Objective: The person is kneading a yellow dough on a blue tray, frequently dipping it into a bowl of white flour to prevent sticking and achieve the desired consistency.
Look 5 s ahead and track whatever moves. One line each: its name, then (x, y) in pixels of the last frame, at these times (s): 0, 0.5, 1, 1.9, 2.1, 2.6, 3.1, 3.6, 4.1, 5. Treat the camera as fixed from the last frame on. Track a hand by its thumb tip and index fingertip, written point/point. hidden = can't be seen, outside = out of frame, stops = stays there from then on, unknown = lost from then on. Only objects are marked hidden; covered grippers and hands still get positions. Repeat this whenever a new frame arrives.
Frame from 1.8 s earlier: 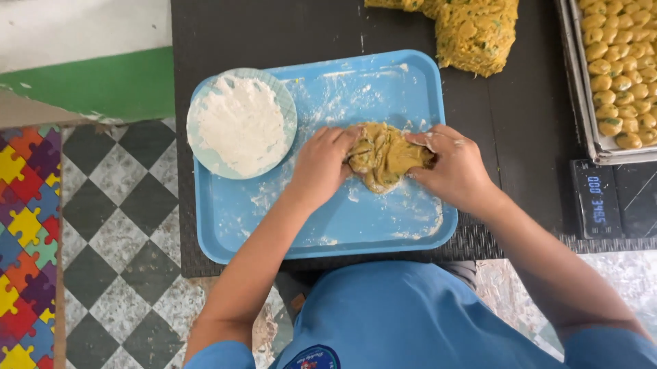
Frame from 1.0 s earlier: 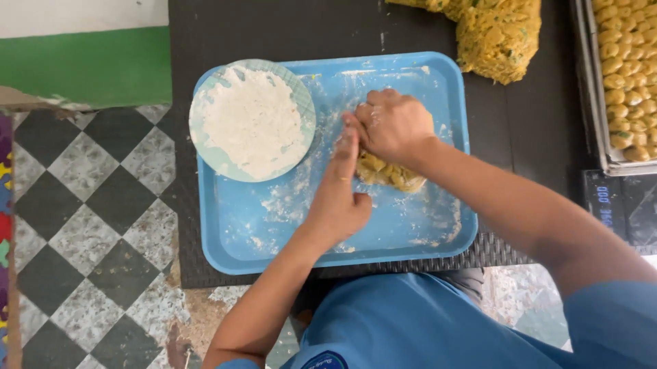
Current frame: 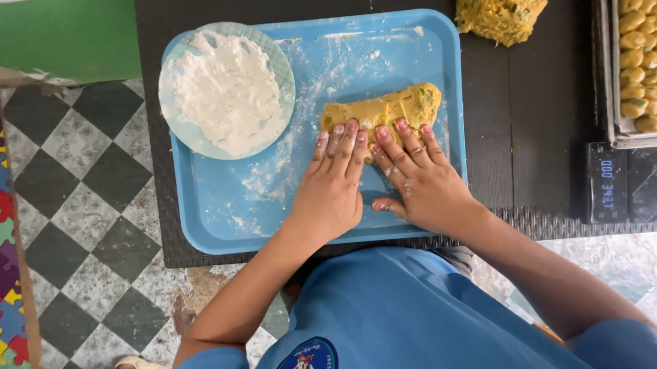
yellow dough piece: (381, 121) (405, 139) (405, 139) (405, 139) (405, 139) (405, 139) (398, 132) (399, 134) (372, 131) (401, 114)
left hand: (349, 185)/(365, 134) (339, 145)/(353, 117) (269, 100)/(267, 81) (389, 110)/(401, 109) (422, 72)/(430, 81) (413, 80)/(429, 83) (357, 168)/(355, 98) (335, 149)/(342, 123) (340, 155)/(337, 111) (380, 135)/(369, 131)
right hand: (371, 210)/(371, 146) (396, 173)/(397, 156) (405, 141)/(406, 143) (464, 97)/(468, 82) (471, 104)/(477, 91) (463, 106)/(462, 98) (406, 179)/(407, 77) (395, 166)/(396, 117) (338, 100)/(347, 100) (391, 17)/(344, 56)

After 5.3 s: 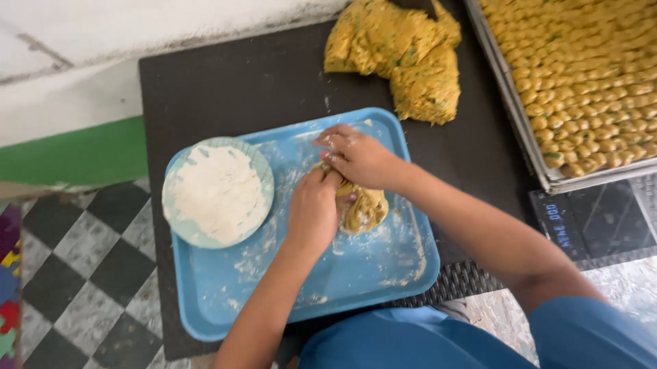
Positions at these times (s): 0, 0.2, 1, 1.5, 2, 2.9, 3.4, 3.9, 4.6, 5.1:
yellow dough piece: (356, 199) (351, 202) (345, 195) (350, 194) (353, 188) (346, 199) (348, 203) (335, 195) (346, 198) (347, 191)
left hand: (343, 189)/(340, 184) (338, 217)/(319, 198) (349, 227)/(331, 205) (339, 237)/(319, 204) (338, 225)/(335, 192) (345, 222)/(348, 223) (331, 211)/(343, 201) (390, 235)/(388, 222) (329, 202)/(334, 200) (353, 234)/(343, 199)
right hand: (324, 157)/(318, 145) (306, 171)/(315, 157) (307, 168)/(324, 164) (339, 265)/(334, 207) (356, 242)/(353, 226) (357, 183)/(361, 192) (357, 194)/(357, 190) (353, 186)/(342, 172) (360, 190)/(365, 194) (352, 239)/(348, 194)

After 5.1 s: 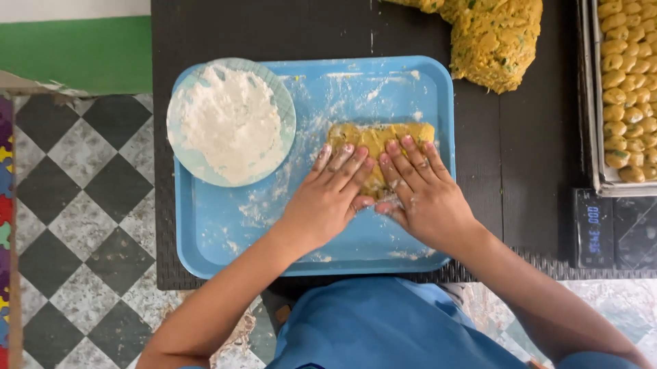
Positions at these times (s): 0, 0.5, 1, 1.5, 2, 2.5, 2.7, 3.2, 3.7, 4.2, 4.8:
yellow dough piece: (380, 152) (388, 163) (386, 168) (370, 192) (374, 162) (367, 162) (359, 148) (368, 180) (364, 164) (357, 141) (285, 217)
left hand: (376, 200)/(374, 160) (367, 162)/(363, 134) (364, 178)/(336, 124) (359, 200)/(359, 193) (380, 212)/(358, 155) (348, 194)/(329, 175) (311, 186)/(313, 156) (322, 187)/(336, 175) (317, 204)/(332, 190) (233, 269)/(245, 258) (230, 265)/(235, 258)
right hand: (374, 205)/(380, 156) (409, 161)/(416, 154) (409, 164)/(420, 131) (345, 167)/(341, 135) (344, 109)/(364, 118) (347, 101)/(384, 126) (331, 187)/(349, 155) (362, 204)/(368, 180) (322, 151)/(340, 126) (311, 133)/(324, 105) (247, 246)/(243, 225)

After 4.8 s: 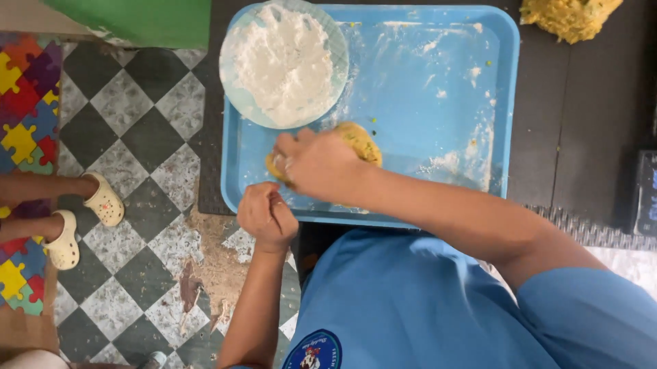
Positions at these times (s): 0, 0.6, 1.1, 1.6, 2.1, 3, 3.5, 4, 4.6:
yellow dough piece: (331, 156) (428, 189) (349, 147) (411, 180) (398, 124) (419, 144) (413, 143) (428, 76) (430, 114)
blue plastic tray: (368, 115) (404, 124) (367, 99) (385, 110) (361, 73) (353, 69) (347, 74) (351, 76) (356, 75)
left hand: (274, 196)/(280, 189) (288, 178)/(298, 172) (247, 121)/(257, 116) (264, 123)/(271, 118) (400, 193)/(376, 173) (409, 191)/(377, 181) (410, 191)/(378, 181) (416, 190)/(378, 178) (417, 187)/(378, 179)
right hand: (291, 180)/(289, 159) (408, 197)/(415, 168) (305, 166)/(316, 146) (397, 196)/(394, 173) (372, 138)/(363, 76) (405, 138)/(412, 112) (398, 129)/(408, 100) (402, 97)/(414, 57) (444, 70)/(451, 40)

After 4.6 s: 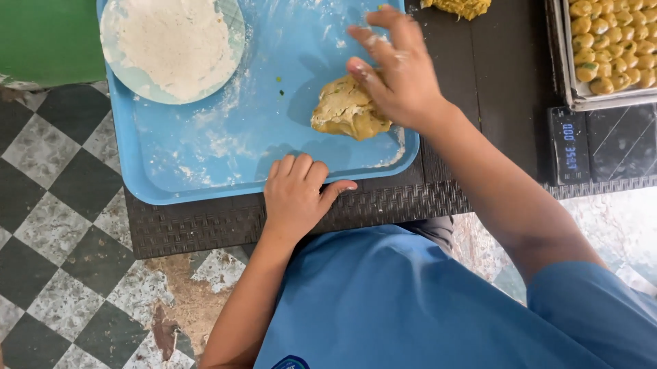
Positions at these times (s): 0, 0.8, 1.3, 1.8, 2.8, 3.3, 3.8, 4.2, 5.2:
yellow dough piece: (352, 108) (345, 136) (346, 108) (346, 42) (357, 122) (356, 123) (356, 123) (356, 123) (353, 75)
right hand: (353, 63)/(353, 31) (349, 174)/(368, 106) (367, 70)/(342, 58) (388, 23)/(356, 1) (390, 151)/(395, 86) (384, 182)/(396, 115) (408, 153)/(400, 134) (391, 147)/(398, 108) (341, 79)/(363, 39)

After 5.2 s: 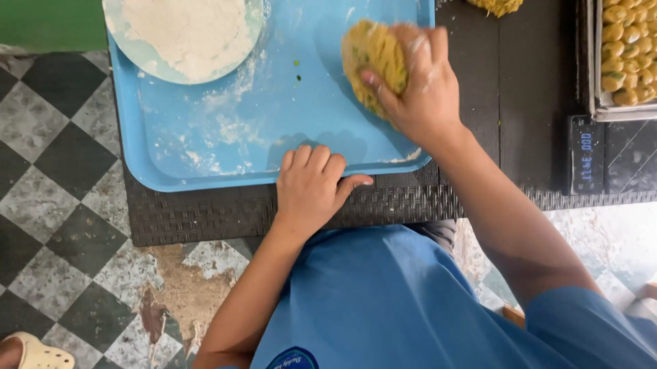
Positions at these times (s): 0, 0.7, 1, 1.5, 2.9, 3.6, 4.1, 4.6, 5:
yellow dough piece: (377, 68) (335, 97) (379, 59) (364, 103) outside (292, 104) (345, 47) (345, 41) outside
blue plastic tray: (273, 70) (274, 68) (273, 66) (279, 68) (257, 49) (270, 47) (271, 49) (271, 42) (273, 48)
left hand: (372, 179)/(333, 175) (369, 181)/(336, 179) (368, 183)/(334, 176) (371, 183)/(337, 179) (214, 141)/(195, 181) (193, 135)/(203, 172) (195, 134)/(197, 177) (199, 133)/(198, 174) (198, 131)/(203, 171)
right hand: (365, 72)/(394, 30) (331, 78)/(352, 51) (370, 54)/(399, 18) (357, 84)/(379, 59) outside (249, 132)/(239, 122) (316, 81)/(315, 53) (295, 48)/(320, 5) outside

